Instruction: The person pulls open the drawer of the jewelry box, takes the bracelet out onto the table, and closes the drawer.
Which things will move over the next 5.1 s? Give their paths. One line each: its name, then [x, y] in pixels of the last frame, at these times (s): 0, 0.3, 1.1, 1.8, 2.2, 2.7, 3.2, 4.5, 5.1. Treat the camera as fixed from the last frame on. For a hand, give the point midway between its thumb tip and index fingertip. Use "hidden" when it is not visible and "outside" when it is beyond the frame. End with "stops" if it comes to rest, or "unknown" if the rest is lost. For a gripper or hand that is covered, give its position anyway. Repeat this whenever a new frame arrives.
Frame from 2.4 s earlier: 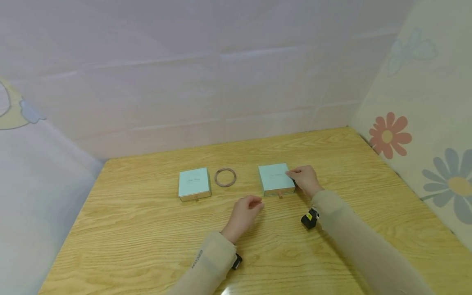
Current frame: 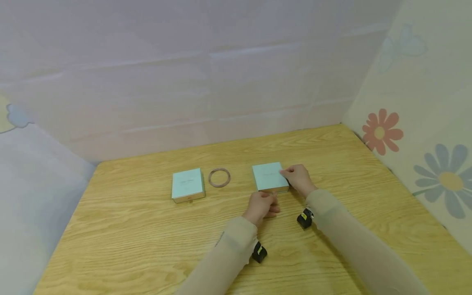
left hand: [280, 197] [284, 196] [283, 194] [284, 196] [284, 198] [285, 199] [285, 200] [286, 204] [287, 204]

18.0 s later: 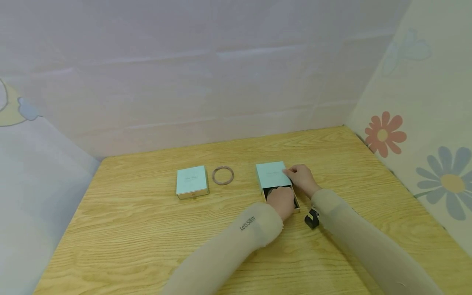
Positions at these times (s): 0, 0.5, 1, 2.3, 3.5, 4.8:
pale purple bangle bracelet: [280, 197] [280, 197] [280, 197] hidden [277, 194] [267, 193]
left hand: [296, 204] [299, 205] [299, 204] [290, 195] [277, 188] [264, 188]

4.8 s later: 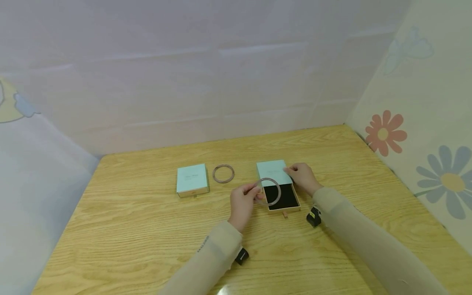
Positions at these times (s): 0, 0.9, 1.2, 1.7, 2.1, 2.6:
pale purple bangle bracelet: [268, 192] [256, 192] [254, 193] [250, 193] [246, 194] [239, 195]
left hand: [265, 187] [252, 189] [250, 189] [246, 190] [242, 191] [235, 192]

